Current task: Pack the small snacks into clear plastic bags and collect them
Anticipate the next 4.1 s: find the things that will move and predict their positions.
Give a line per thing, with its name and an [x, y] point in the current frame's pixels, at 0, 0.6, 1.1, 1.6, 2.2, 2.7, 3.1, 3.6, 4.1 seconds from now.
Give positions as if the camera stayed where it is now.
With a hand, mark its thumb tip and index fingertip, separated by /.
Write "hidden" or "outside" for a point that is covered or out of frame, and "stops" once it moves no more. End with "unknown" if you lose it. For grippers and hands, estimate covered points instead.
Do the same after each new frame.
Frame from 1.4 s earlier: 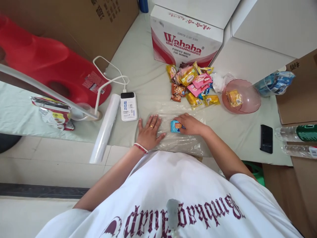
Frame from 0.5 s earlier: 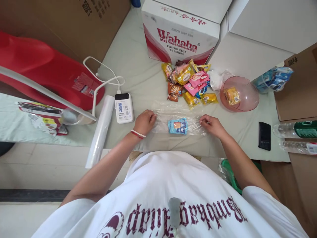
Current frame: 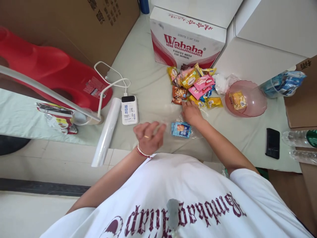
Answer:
blue snack packet: [181, 130] [183, 130] [178, 126] [185, 128] [182, 125] [264, 99] [254, 103] [240, 107] [240, 107]
clear plastic bag: [182, 126] [187, 126] [183, 126] [189, 129] [183, 125] [264, 99] [254, 103] [240, 107] [240, 107]
left hand: [162, 130]/[164, 123] [177, 124]/[174, 108] [169, 119]/[171, 119] [183, 130]/[184, 128] [185, 130]/[184, 122] [171, 138]/[170, 128] [161, 142]/[159, 133] [161, 139]/[161, 135] [161, 140]/[161, 136]
right hand: [182, 112]/[181, 103] [184, 112]/[184, 114] [181, 134]/[174, 130] [195, 129]/[196, 125] [184, 127]/[181, 121] [260, 103]/[271, 98] unknown

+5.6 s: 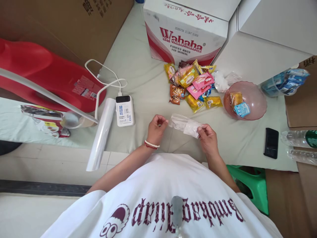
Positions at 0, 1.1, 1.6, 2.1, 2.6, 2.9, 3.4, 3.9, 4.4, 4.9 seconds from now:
clear plastic bag: [186, 125] [184, 122] [195, 131] [194, 133] [190, 133] [182, 131] [189, 128] [187, 133] [196, 132] [186, 128]
left hand: [171, 121]/[166, 122] [165, 134]/[164, 133] [185, 118]/[184, 124] [188, 125]/[185, 132] [176, 122]/[177, 125] [156, 119]/[156, 122] [172, 137]/[179, 126] [173, 137]/[175, 121] [184, 126]/[180, 125] unknown
right hand: [199, 127]/[199, 129] [203, 124]/[203, 125] [211, 120]/[212, 124] [207, 121]/[208, 124] [211, 123]/[212, 126] [213, 124]/[212, 127] [211, 126]/[210, 128] [201, 135]/[196, 129] [197, 146]/[192, 138] [189, 139]/[183, 129]

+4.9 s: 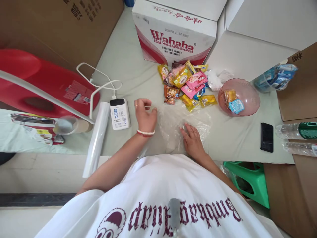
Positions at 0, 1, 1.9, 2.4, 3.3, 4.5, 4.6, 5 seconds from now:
pink snack packet: [197, 81] [197, 81] [193, 82] [176, 119] [174, 129] stops
clear plastic bag: [182, 127] [179, 130] [179, 130] [179, 130] [172, 133] [171, 129] [173, 128] [176, 128]
right hand: [187, 138]/[179, 129] [196, 112]/[191, 108] [196, 91]/[188, 82] [180, 128]/[183, 117] [182, 146]/[179, 136] [194, 126]/[195, 129] [194, 125]/[194, 129] [193, 135]/[194, 138]

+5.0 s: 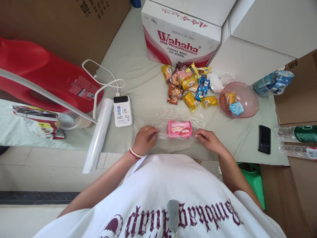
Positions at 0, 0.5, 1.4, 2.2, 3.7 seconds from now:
left hand: [156, 134]/[160, 132] [152, 122]/[155, 122] [176, 133]/[181, 129] [157, 123]/[161, 123] [180, 130]/[180, 131]
right hand: [195, 135]/[195, 138] [197, 124]/[196, 125] [181, 112]/[179, 106] [182, 139]/[173, 133] [188, 130]/[188, 130]

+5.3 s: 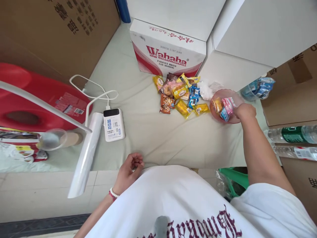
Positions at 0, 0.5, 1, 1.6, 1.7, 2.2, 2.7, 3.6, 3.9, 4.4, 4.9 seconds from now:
clear plastic bag: hidden hidden [191, 117] [176, 137] [169, 135] [169, 134] [170, 137] [175, 141] [174, 142] [171, 146] [184, 146]
folded clear plastic bag: hidden hidden [193, 115] [177, 134] [181, 130] [176, 119] stops
left hand: [144, 163]/[141, 158] [144, 163]/[141, 159] [165, 143]/[163, 145] [178, 141]/[174, 143] [170, 139]/[165, 141] [168, 136]/[165, 139] [164, 139]/[162, 143] [177, 140]/[176, 144] [171, 137]/[169, 142] [153, 133]/[150, 131] [183, 144]/[183, 145]
right hand: [231, 104]/[234, 109] [203, 92]/[209, 95] [192, 124]/[195, 126] [181, 141]/[179, 136] [185, 135]/[184, 134] [172, 141]/[171, 136] [178, 138]/[179, 137] [183, 137]/[182, 134] [178, 142]/[180, 142] [189, 142]/[190, 144] [191, 140]/[191, 139]

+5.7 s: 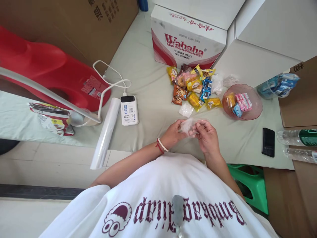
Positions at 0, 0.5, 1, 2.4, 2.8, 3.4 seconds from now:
clear plastic bag: [189, 128] [189, 123] [183, 125] [190, 132] [186, 137] [190, 138]
right hand: [197, 123]/[197, 125] [204, 121]/[198, 121] [190, 128]/[191, 131] [204, 136]/[206, 135] [203, 136]/[201, 132] [207, 138]/[202, 134]

